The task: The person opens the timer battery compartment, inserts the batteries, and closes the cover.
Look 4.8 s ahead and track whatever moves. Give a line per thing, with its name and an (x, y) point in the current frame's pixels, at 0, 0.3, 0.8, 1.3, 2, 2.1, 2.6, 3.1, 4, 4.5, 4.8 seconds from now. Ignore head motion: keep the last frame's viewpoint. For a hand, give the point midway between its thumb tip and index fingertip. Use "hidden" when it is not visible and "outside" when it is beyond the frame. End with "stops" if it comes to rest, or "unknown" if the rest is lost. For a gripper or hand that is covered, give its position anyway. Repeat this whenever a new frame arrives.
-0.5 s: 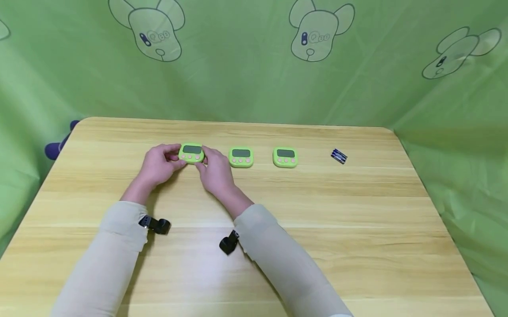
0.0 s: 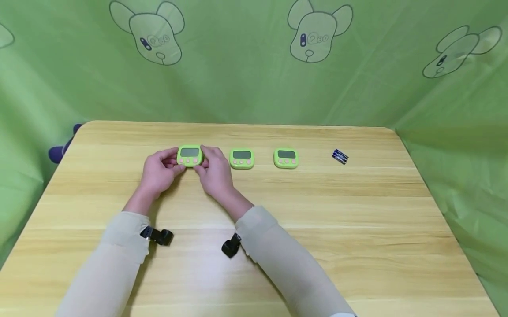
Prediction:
green digital timer: (190, 156) (192, 162) (218, 180) (249, 182) (247, 186) (247, 188) (248, 193) stops
green battery cover: hidden hidden hidden hidden (256, 184) (256, 188) (257, 191) (257, 193) (264, 191) (276, 191) (277, 189)
left hand: (195, 158) (197, 165) (223, 181) (253, 183) (254, 181) (253, 182) (257, 187) (257, 189) (254, 187) stops
right hand: (212, 155) (215, 163) (240, 185) (269, 188) (271, 191) (272, 187) (266, 190) (266, 192) (277, 188) (288, 188) (289, 189)

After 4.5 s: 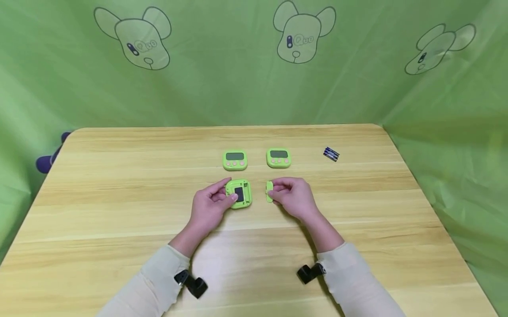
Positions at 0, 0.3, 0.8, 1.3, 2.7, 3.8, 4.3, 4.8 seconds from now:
dark blue AAA battery: (330, 157) (330, 157) (330, 157) (330, 157) (330, 156) (331, 163) (331, 163) (322, 167)
right hand: (282, 188) (282, 188) (284, 189) (302, 184) (342, 159) (343, 160) (341, 161) (330, 169)

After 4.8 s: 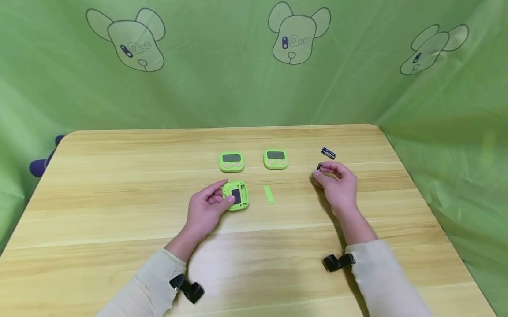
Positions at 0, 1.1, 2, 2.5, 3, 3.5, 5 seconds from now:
dark blue AAA battery: (319, 167) (265, 191) (244, 194) stops
right hand: (327, 169) (278, 194) (258, 200) (259, 202) (256, 194) (256, 194) (280, 195)

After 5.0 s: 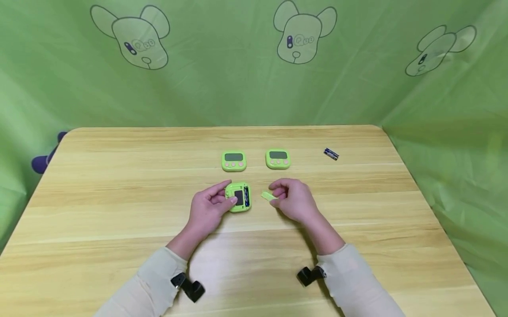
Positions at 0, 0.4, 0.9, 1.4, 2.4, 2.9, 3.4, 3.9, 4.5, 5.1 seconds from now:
green digital timer: (238, 197) (239, 197) (239, 197) (239, 197) (239, 198) (237, 197) (236, 188) (234, 187) (211, 177) (187, 166)
green battery cover: (268, 196) (269, 193) (254, 196) (248, 195) (247, 196) (245, 196) hidden hidden hidden hidden
left hand: (246, 190) (245, 190) (247, 190) (246, 191) (246, 191) (245, 189) (240, 184) (238, 187) (215, 180) (192, 168)
right hand: (283, 195) (279, 197) (266, 196) (262, 194) (261, 196) (259, 193) (257, 193) (258, 187) (235, 181) (210, 168)

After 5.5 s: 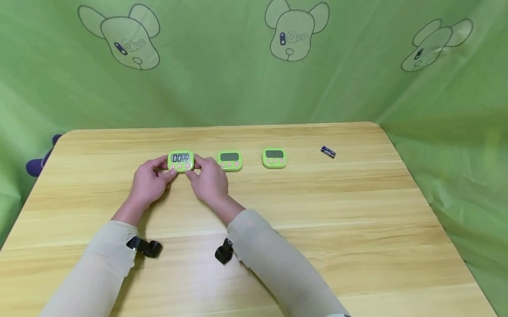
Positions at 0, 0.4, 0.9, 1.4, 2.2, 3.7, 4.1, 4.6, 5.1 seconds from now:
green digital timer: (229, 160) (229, 160) (229, 160) (229, 160) (229, 160) (233, 182) (232, 185) stops
left hand: (186, 163) (185, 164) (185, 169) (225, 178) (233, 160) (238, 179) stops
right hand: (204, 162) (204, 162) (208, 177) (238, 184) (250, 161) (254, 190) (255, 182) stops

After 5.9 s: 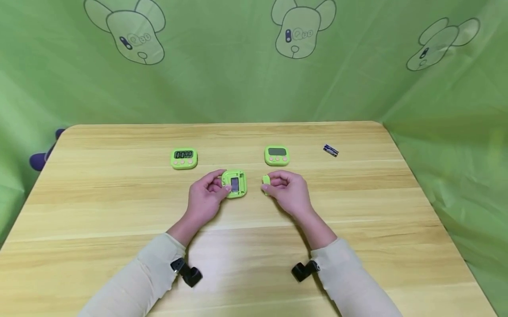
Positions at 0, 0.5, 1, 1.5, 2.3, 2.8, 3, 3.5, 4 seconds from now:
dark blue AAA battery: (330, 152) (330, 152) (330, 152) (330, 152) (330, 152) (325, 158) stops
right hand: (276, 182) (280, 184) (298, 181) (329, 165) (339, 154) (340, 158) (340, 158) (333, 156) (335, 159)

